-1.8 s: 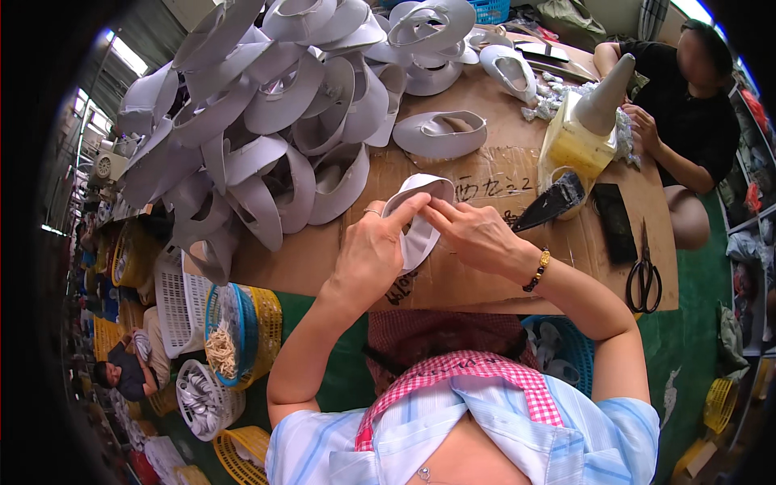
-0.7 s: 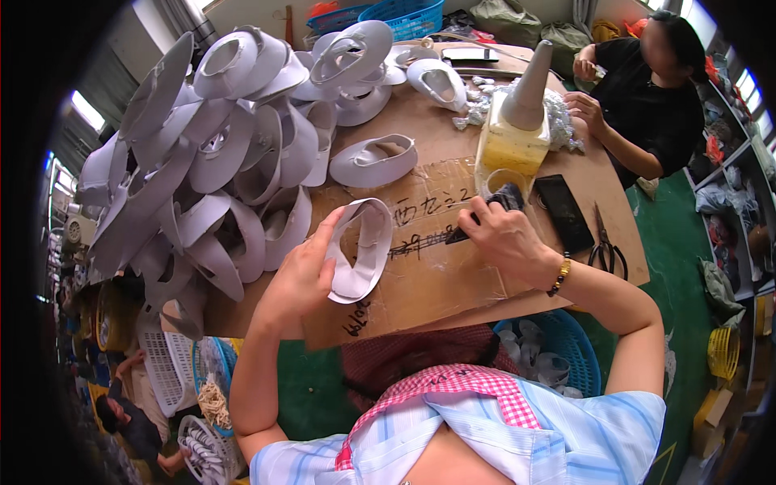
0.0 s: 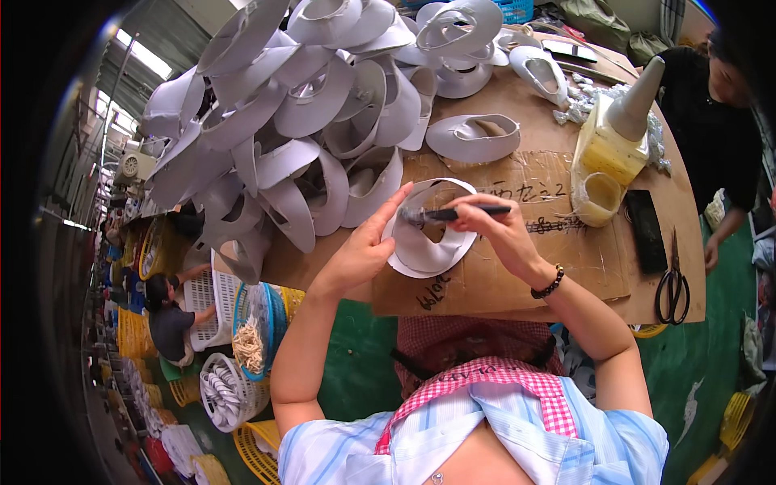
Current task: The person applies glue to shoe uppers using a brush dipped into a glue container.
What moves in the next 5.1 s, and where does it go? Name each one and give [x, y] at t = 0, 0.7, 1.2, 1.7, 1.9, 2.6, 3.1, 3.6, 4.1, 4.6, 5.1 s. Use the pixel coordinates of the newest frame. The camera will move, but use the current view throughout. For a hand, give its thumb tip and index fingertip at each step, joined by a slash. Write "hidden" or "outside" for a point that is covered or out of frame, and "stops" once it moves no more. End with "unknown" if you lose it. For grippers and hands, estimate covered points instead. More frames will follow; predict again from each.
black glue brush: [451, 215] [474, 201] [473, 242] [461, 185] [499, 169] [472, 200] [608, 181] [574, 234] [630, 187] [608, 206] [508, 219]
white shoe upper: [432, 228] [446, 226] [440, 229] [434, 215] [450, 202] [454, 209] [429, 233] [446, 168] [441, 220] [474, 174] [442, 207]
left hand: [389, 246]/[407, 187] [408, 234]/[441, 175] [395, 252]/[414, 192] [394, 222]/[412, 168] [421, 188]/[452, 149] [429, 190]/[464, 152] [391, 252]/[413, 198] [402, 146]/[440, 117] [420, 200]/[404, 180] [433, 177]/[438, 172] [390, 215]/[399, 209]
right hand: [462, 220]/[448, 218] [469, 210]/[468, 199] [475, 250]/[468, 238] [459, 192]/[455, 178] [490, 180]/[488, 167] [472, 214]/[468, 201] [614, 174]/[608, 175] [574, 225]/[575, 225] [625, 179]/[624, 179] [619, 197]/[610, 202] [509, 221]/[509, 201]

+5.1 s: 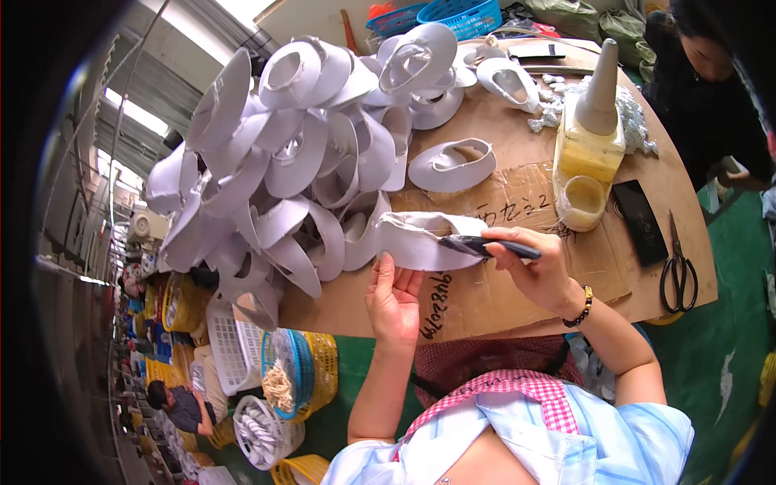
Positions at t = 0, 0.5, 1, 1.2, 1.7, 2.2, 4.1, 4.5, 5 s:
black glue brush: [489, 246] [500, 225] [503, 273] [514, 239] [506, 241] [511, 261] [595, 245] [602, 251] [567, 245]
white shoe upper: [432, 240] [429, 248] [452, 272] [453, 278] [454, 285] [451, 275] [389, 6] [410, 57] [410, 57]
white shoe upper: [452, 165] [452, 165] [452, 165] [452, 165] [452, 165] [452, 165] [452, 165] [452, 165] [469, 212]
left hand: [384, 255]/[392, 248] [379, 275]/[393, 264] [422, 307]/[424, 287] [420, 309]/[421, 291] [416, 313]/[417, 298] [422, 310]/[423, 295] [359, 46]/[368, 35] [396, 81]/[410, 78] [436, 181]/[456, 197]
right hand: [490, 247]/[487, 228] [500, 231]/[495, 214] [504, 270]/[501, 262] [508, 234]/[512, 238] [506, 228]/[512, 233] [507, 264]/[509, 260] [613, 212]/[599, 225] [618, 219]/[605, 225] [559, 226]/[539, 197]

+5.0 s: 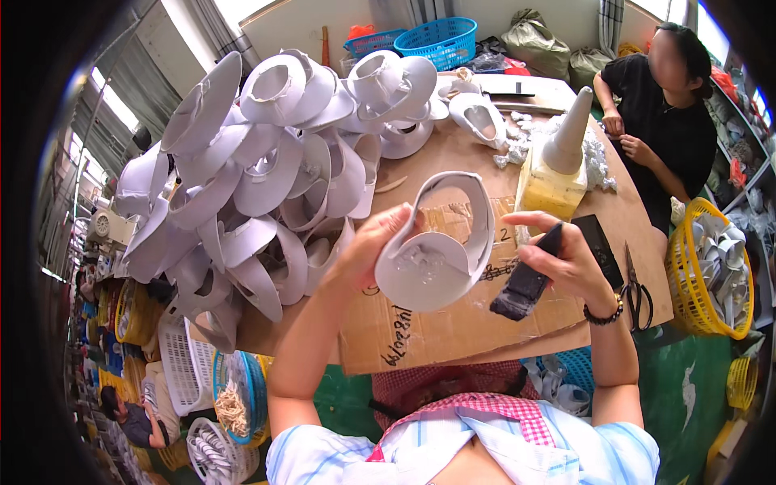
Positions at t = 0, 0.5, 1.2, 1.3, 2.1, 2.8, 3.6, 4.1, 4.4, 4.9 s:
black glue brush: [529, 274] [452, 339] [568, 210] [568, 211] [452, 297] [441, 313] [569, 241] [470, 294] [550, 245] [562, 236]
white shoe upper: [434, 242] [434, 280] [419, 281] [420, 274] [431, 287] [400, 297] [428, 283] [438, 289] [397, 288] [416, 255]
left hand: [404, 211]/[422, 227] [418, 269]/[425, 260] [406, 281]/[392, 249] [405, 271]/[396, 234] [406, 292]/[418, 257] [372, 316]/[370, 284] [407, 248]/[417, 229] [418, 259]/[431, 239] [356, 268]/[367, 251] [399, 249]/[395, 240]
right hand: [521, 257]/[503, 230] [468, 351]/[447, 306] [552, 214]/[551, 209] [564, 200]/[564, 195] [452, 309]/[449, 296] [440, 323]/[430, 313] [566, 232]/[568, 233] [468, 304]/[466, 296] [546, 231]/[546, 242] [558, 232]/[561, 230]

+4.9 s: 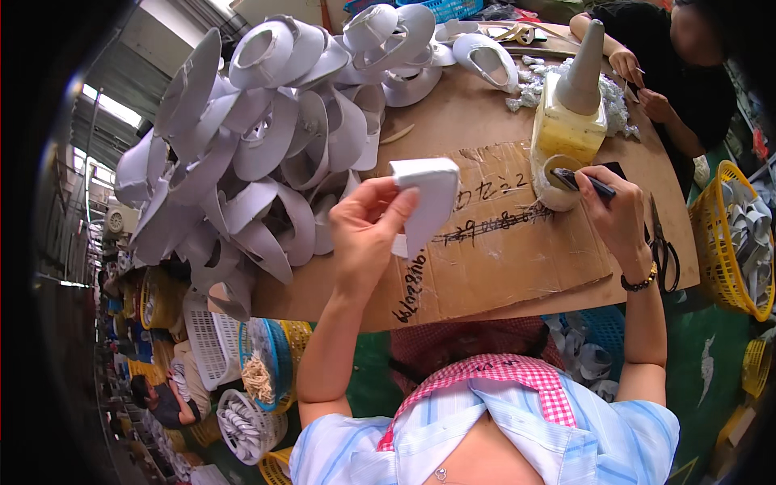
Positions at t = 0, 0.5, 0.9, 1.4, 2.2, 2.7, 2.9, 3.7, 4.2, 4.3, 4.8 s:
black glue brush: [582, 183] [526, 223] [448, 225] [439, 211] [523, 201] [518, 251] [519, 238] [591, 236] [580, 243] [589, 252] [550, 211]
white shoe upper: [423, 204] [395, 222] [396, 230] [402, 237] [442, 257] [441, 255] [444, 252] [351, 15] stops
white shoe upper: [485, 61] [485, 61] [485, 61] [485, 61] [485, 61] [485, 61] [485, 61] [485, 61] [484, 62] [479, 68] [463, 216]
left hand: [404, 198]/[400, 189] [354, 254]/[358, 250] [363, 267]/[365, 259] [386, 282]/[384, 273] [422, 286]/[429, 273] [427, 279]/[434, 268] [434, 270]/[441, 259] [340, 31]/[349, 30] [507, 99]/[497, 74] [500, 92]/[493, 78] [410, 134]/[440, 160]
right hand: [578, 179]/[582, 177] [536, 215]/[521, 212] [445, 225]/[443, 219] [449, 199]/[440, 196] [523, 211]/[516, 209] [533, 267]/[519, 255] [534, 245]/[524, 232] [601, 236]/[589, 231] [589, 243]/[578, 240] [598, 253]/[587, 249] [511, 213]/[519, 189]

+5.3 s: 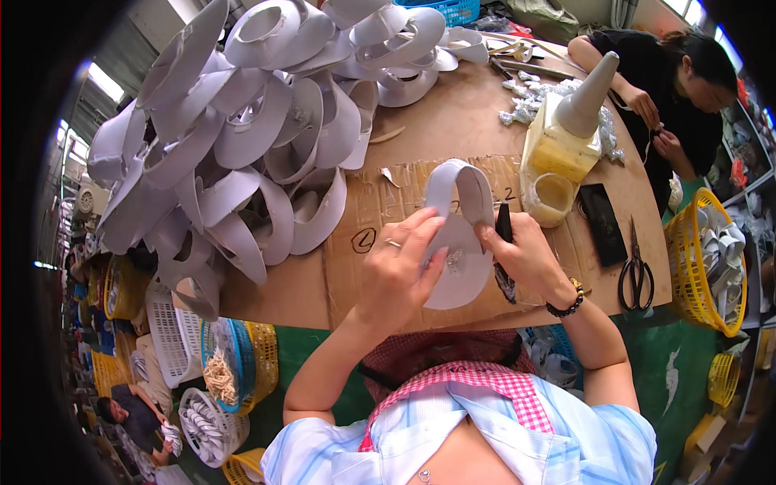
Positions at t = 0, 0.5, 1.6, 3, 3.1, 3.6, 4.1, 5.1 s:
black glue brush: [504, 251] [506, 255] [597, 213] [435, 245] [444, 266] [574, 201] [596, 202] [488, 195]
white shoe upper: [457, 234] [455, 229] [452, 227] [442, 241] [442, 240] [446, 238] [434, 219] [449, 195]
left hand: [435, 249]/[428, 203] [430, 276]/[435, 266] [435, 263]/[443, 243] [424, 290]/[420, 281] [422, 289]/[419, 281] [405, 263]/[389, 244] [397, 195]/[403, 185] [438, 155]/[445, 150]
right hand: [482, 227]/[486, 239] [488, 232]/[481, 245] [591, 195]/[591, 202] [436, 261]/[429, 246] [452, 278]/[440, 263] [567, 191]/[569, 191] [590, 198]/[591, 197] [477, 206]/[478, 195]

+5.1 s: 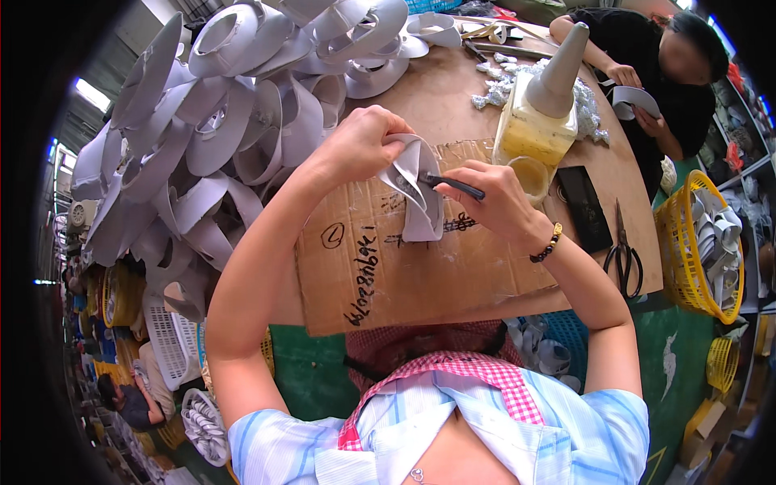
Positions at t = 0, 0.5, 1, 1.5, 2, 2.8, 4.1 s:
black glue brush: [452, 184] [444, 214] [552, 192] [506, 210] [499, 223] [448, 272] [466, 217]
white shoe upper: [412, 187] [396, 199] [345, 227] [368, 225] [362, 231] [380, 255] [351, 250]
left hand: [397, 147]/[406, 140] [371, 158]/[380, 144] [288, 207]/[278, 185] [377, 227]/[378, 224] [370, 244]/[372, 233] [387, 284]/[375, 251] [343, 294]/[302, 265]
right hand: [441, 196]/[442, 185] [434, 220]/[436, 209] [546, 187]/[552, 185] [509, 190]/[502, 187] [499, 215]/[501, 206] [445, 288]/[444, 268] [470, 209]/[464, 207]

